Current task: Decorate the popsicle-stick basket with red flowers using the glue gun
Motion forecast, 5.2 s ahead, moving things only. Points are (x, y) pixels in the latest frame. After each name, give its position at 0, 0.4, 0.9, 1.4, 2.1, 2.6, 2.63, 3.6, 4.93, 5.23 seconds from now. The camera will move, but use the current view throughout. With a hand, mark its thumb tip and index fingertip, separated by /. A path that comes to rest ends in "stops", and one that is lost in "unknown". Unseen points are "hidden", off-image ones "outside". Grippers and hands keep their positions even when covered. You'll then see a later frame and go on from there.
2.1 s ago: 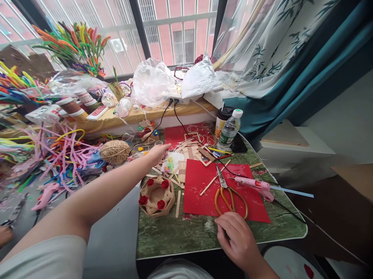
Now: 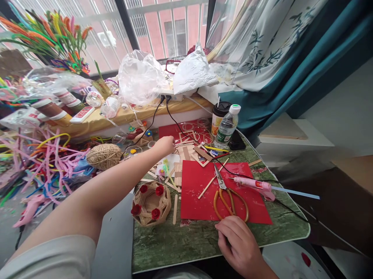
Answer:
bunch of popsicle sticks: (184, 144) (182, 143) (185, 144) (186, 141) (187, 142) (187, 143) (187, 143) (151, 163) stops
left hand: (174, 151)/(174, 145) (171, 152)/(172, 145) (177, 147)/(175, 150) (179, 142)/(178, 144) (182, 149)/(180, 146) (180, 150)/(179, 150) (181, 150)/(179, 149) (151, 161)/(145, 161) (151, 153)/(146, 153) (181, 143)/(183, 141)

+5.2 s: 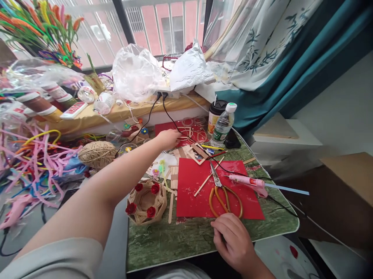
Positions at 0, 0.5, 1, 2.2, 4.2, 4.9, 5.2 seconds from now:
small popsicle-stick frame: (184, 133) (161, 143) (135, 156) hidden hidden hidden hidden
tangle of thin string loops: (199, 132) (199, 132) (199, 132) (199, 132) (187, 132) (201, 136) (227, 161)
left hand: (177, 141)/(179, 139) (166, 138)/(169, 138) (131, 170)/(136, 168) (158, 143)/(157, 140) (160, 149)/(165, 146) stops
right hand: (218, 229)/(210, 226) (218, 229)/(210, 225) (217, 229)/(210, 226) (218, 229)/(210, 226) (182, 129)/(186, 125) (198, 129)/(198, 128) (234, 151)/(231, 151)

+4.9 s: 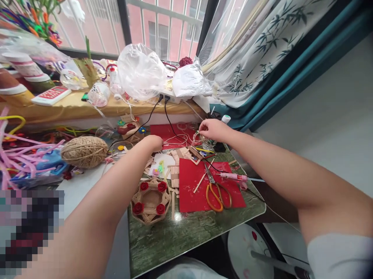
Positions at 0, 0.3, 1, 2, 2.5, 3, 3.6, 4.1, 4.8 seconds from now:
plastic packet of red paper: (173, 135) (173, 135) (173, 135) (173, 133) (173, 132) (168, 134) (161, 138) (158, 139) (152, 136)
tangle of thin string loops: (200, 139) (220, 162) (219, 160) (222, 157) stops
white cord: (175, 140) (175, 140) (175, 140) (165, 148) (166, 145) (171, 142) (175, 144) (171, 146) (176, 142)
right hand: (201, 133)/(200, 132) (226, 154)/(224, 154) (230, 159)/(227, 158) (173, 146)/(169, 143) (175, 140)/(170, 139) (179, 136)/(173, 134) (180, 137)/(175, 135) (175, 140)/(169, 135) (178, 136)/(178, 135)

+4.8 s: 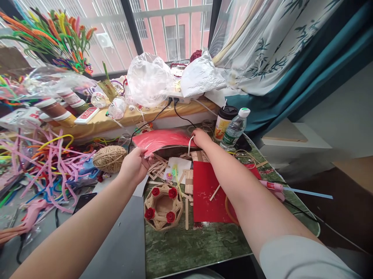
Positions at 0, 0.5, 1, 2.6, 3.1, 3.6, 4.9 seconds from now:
plastic packet of red paper: (162, 140) (157, 126) (158, 145) (163, 162) (165, 157) (118, 135) (202, 78)
red paper sheet: hidden hidden hidden hidden (160, 161) hidden (176, 204)
white cord: (190, 143) (191, 143) hidden hidden hidden (182, 150) (182, 150)
left hand: (148, 151)/(144, 148) (133, 138)/(130, 132) (111, 171)/(115, 153) (129, 181)/(129, 168) (128, 178)/(128, 168) (101, 173)/(93, 169) (120, 194)/(131, 185)

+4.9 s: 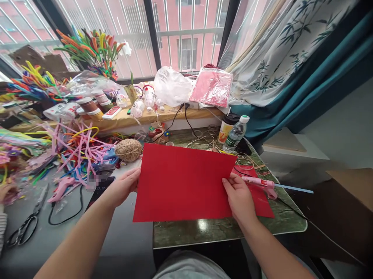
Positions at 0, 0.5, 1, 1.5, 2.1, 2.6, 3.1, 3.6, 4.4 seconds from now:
red paper sheet: (184, 184) (177, 162) (151, 139) (163, 148) (181, 142) (211, 150) (216, 148) (215, 149) (184, 157)
left hand: (142, 170)/(148, 167) (139, 165)/(136, 161) (160, 173)/(151, 155) (159, 159)/(161, 153) (159, 162)/(157, 152) (170, 185)/(176, 172) unknown
right hand: (223, 176)/(223, 172) (214, 166)/(216, 157) (182, 171)/(174, 152) (168, 165)/(172, 152) (180, 156)/(185, 149) (206, 162)/(216, 155) (209, 160)/(220, 154) (209, 161)/(220, 154) unknown

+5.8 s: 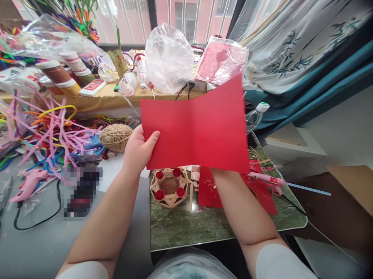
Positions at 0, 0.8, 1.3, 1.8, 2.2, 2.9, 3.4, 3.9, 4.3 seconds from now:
popsicle-stick basket with red flowers: (169, 187) (169, 187) (169, 190) (193, 171) (207, 164) (238, 164) (169, 199) (151, 157) (150, 157)
red paper sheet: (194, 133) (124, 165) (70, 252) (94, 245) (83, 239) (183, 218) (184, 227) stops
left hand: (160, 132)/(158, 124) (83, 183)/(80, 169) (6, 268)/(5, 247) (44, 255)/(42, 230) (40, 257)/(38, 230) (151, 226)/(152, 209) (155, 194)/(166, 179) (145, 160)/(144, 145) (145, 160)/(144, 148)
right hand: (230, 133)/(218, 124) (199, 227)/(193, 218) (169, 212)/(180, 169) (207, 178)/(211, 158) (225, 173)/(224, 160) (256, 179)/(261, 162) (178, 229)/(185, 184) (187, 180)/(188, 164) (187, 174)/(184, 161)

